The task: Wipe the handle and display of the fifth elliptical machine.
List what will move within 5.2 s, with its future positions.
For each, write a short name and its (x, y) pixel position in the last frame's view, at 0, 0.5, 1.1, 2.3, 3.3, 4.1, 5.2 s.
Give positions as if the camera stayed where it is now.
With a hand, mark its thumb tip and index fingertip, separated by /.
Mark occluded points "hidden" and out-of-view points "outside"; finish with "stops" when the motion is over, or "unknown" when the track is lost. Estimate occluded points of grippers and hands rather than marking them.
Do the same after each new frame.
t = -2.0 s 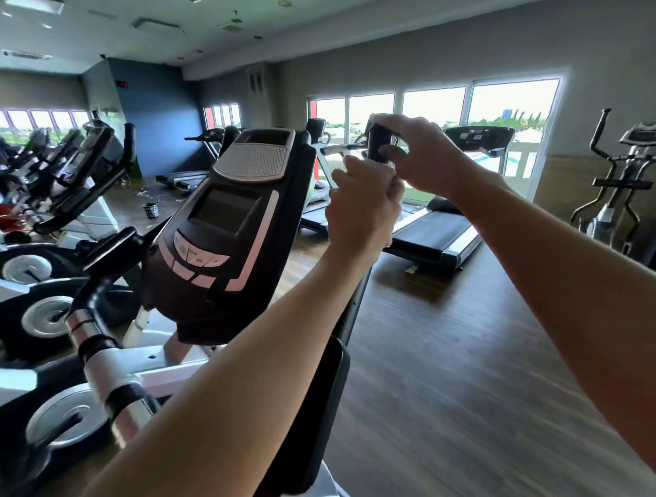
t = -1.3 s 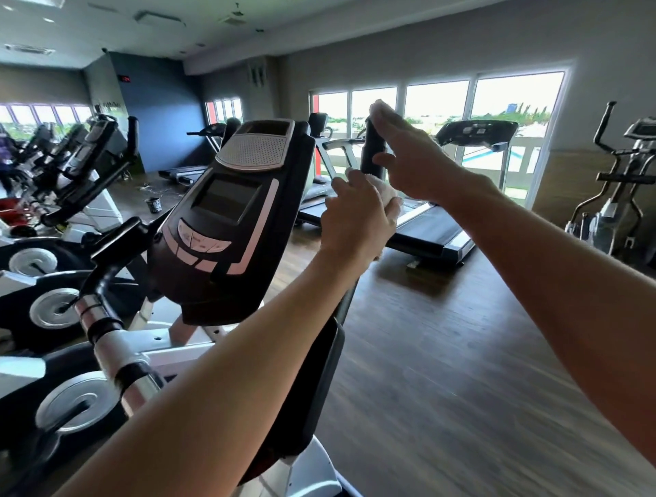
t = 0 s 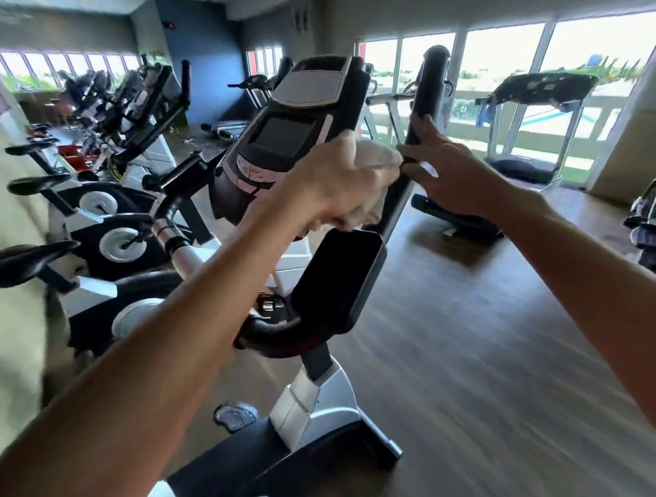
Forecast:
pale pink cleaning cloth: (373, 169) (357, 242) (338, 273) (275, 309) (220, 321) (246, 313) (171, 283)
left hand: (405, 160)/(369, 150) (373, 237)/(343, 202) (348, 275)/(317, 237) (269, 311)/(254, 285) (292, 308)/(279, 324) (251, 315)/(266, 302) (218, 274)/(219, 281)
right hand: (408, 167)/(397, 153) (392, 189)/(391, 164) (385, 217)/(377, 181) (316, 236)/(330, 225) (319, 248)/(337, 214) (309, 274)/(335, 233) (243, 282)/(259, 297)

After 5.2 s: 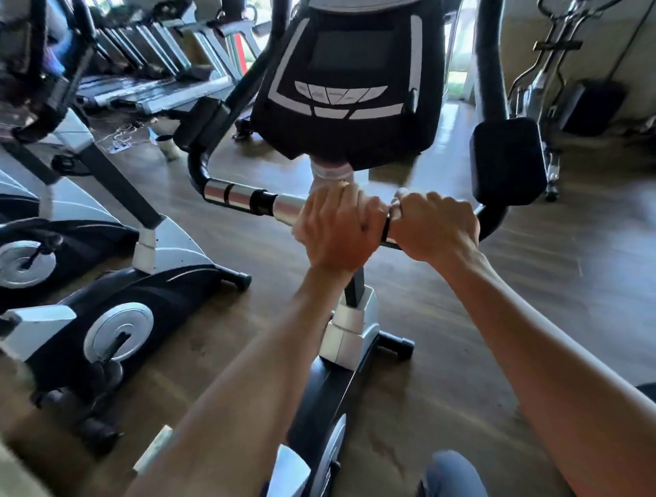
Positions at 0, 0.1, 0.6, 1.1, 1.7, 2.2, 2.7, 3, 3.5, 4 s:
pale pink cleaning cloth: (303, 227) (284, 209) (284, 208) (344, 198) (348, 183) (449, 236) (378, 232) (485, 230) outside outside
left hand: (365, 199)/(354, 210) (365, 201)/(347, 208) (357, 192)/(339, 208) (351, 190)/(337, 206) (353, 171)/(338, 193) (445, 225)/(420, 219) (476, 220)/(437, 223) (498, 223)/(458, 212) outside outside
right hand: (400, 197)/(406, 210) (399, 197)/(404, 210) (402, 197)/(406, 210) (403, 198)/(407, 213) (403, 196)/(403, 206) (492, 176)/(505, 138) (496, 181)/(504, 141) (532, 212)/(508, 208) outside outside

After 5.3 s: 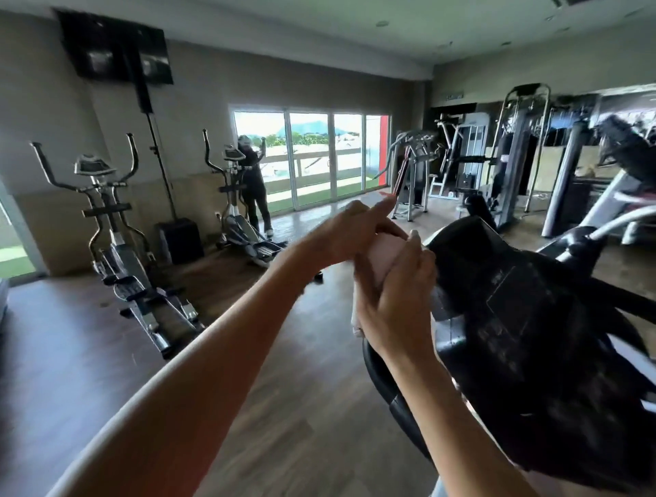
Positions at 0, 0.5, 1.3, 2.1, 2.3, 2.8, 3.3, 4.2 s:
pale pink cleaning cloth: (381, 261) (370, 281) (366, 304) (360, 260) (361, 254) (362, 265) (359, 301) (365, 349)
left hand: (390, 196)/(402, 240) (378, 208)/(398, 237) (363, 191)/(405, 235) (356, 183)/(387, 238) (351, 180)/(382, 238) (341, 205)/(382, 244) (367, 257)/(392, 225) (382, 270)/(414, 262)
right hand: (360, 256)/(413, 234) (355, 287)/(410, 260) (356, 328)/(403, 277) (357, 257)/(389, 230) (360, 255)/(381, 224) (360, 259)/(383, 232) (356, 288)/(389, 269) (353, 330)/(374, 318)

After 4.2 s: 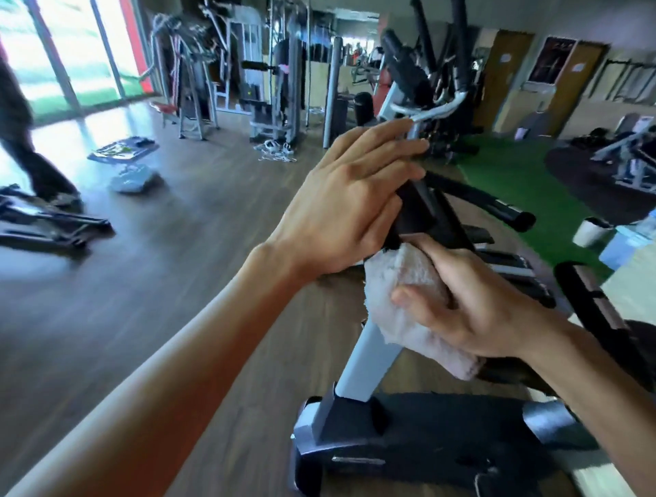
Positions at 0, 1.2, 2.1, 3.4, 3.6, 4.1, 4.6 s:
pale pink cleaning cloth: (408, 302) (488, 349) (616, 407) (627, 352) (607, 307) (585, 353) (560, 381)
left hand: (390, 193)/(411, 175) (419, 269)/(405, 231) (482, 311)/(434, 298) (526, 331)/(485, 309) (524, 324)/(484, 303) (500, 330)/(454, 301) (492, 355)/(459, 306)
right hand: (391, 285)/(386, 259) (505, 369)/(474, 292) (636, 419)/(581, 353) (642, 363)/(606, 341) (616, 313)/(593, 305) (580, 417)/(554, 341) (571, 420)/(550, 346)

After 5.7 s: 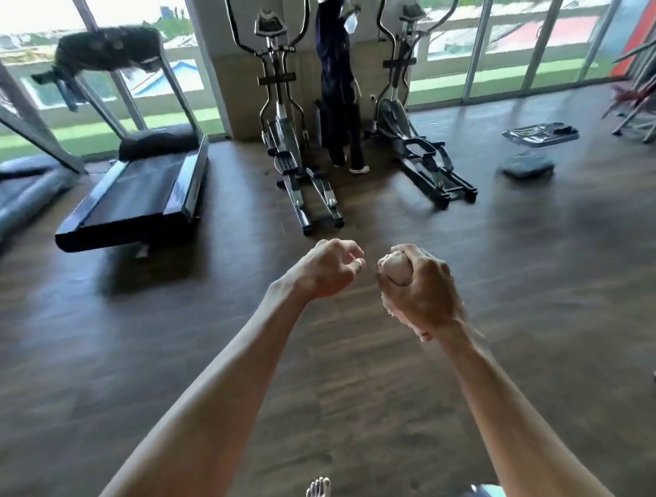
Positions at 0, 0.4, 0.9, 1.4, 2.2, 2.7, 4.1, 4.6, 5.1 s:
pale pink cleaning cloth: (397, 273) (478, 197) outside outside hidden hidden outside outside outside
left hand: (362, 261)/(365, 259) (451, 184)/(454, 187) outside outside unknown
right hand: (375, 273)/(389, 254) (464, 192)/(477, 188) outside outside unknown

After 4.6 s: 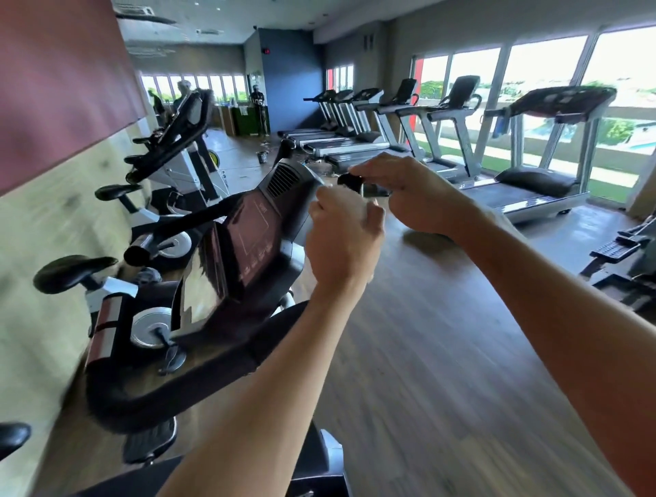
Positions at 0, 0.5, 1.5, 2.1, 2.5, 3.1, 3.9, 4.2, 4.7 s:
pale pink cleaning cloth: (346, 200) (334, 253) (188, 357) (188, 355) (141, 397) (116, 282) (141, 324) (135, 308) (114, 337)
left hand: (372, 199)/(327, 189) (355, 258)/(328, 234) (247, 367)/(202, 353) (243, 367)/(197, 346) (160, 403)/(137, 345) (125, 277)/(97, 280) (136, 327)/(152, 302) (140, 308)/(146, 308) (110, 320)/(118, 337)
right hand: (400, 197)/(352, 175) (367, 217)/(350, 179) (257, 300)/(252, 296) (262, 299)/(257, 303) (250, 310)/(252, 311) (146, 354)/(164, 333) (143, 355)/(164, 334) (144, 355)/(162, 335) (144, 357)/(157, 333)

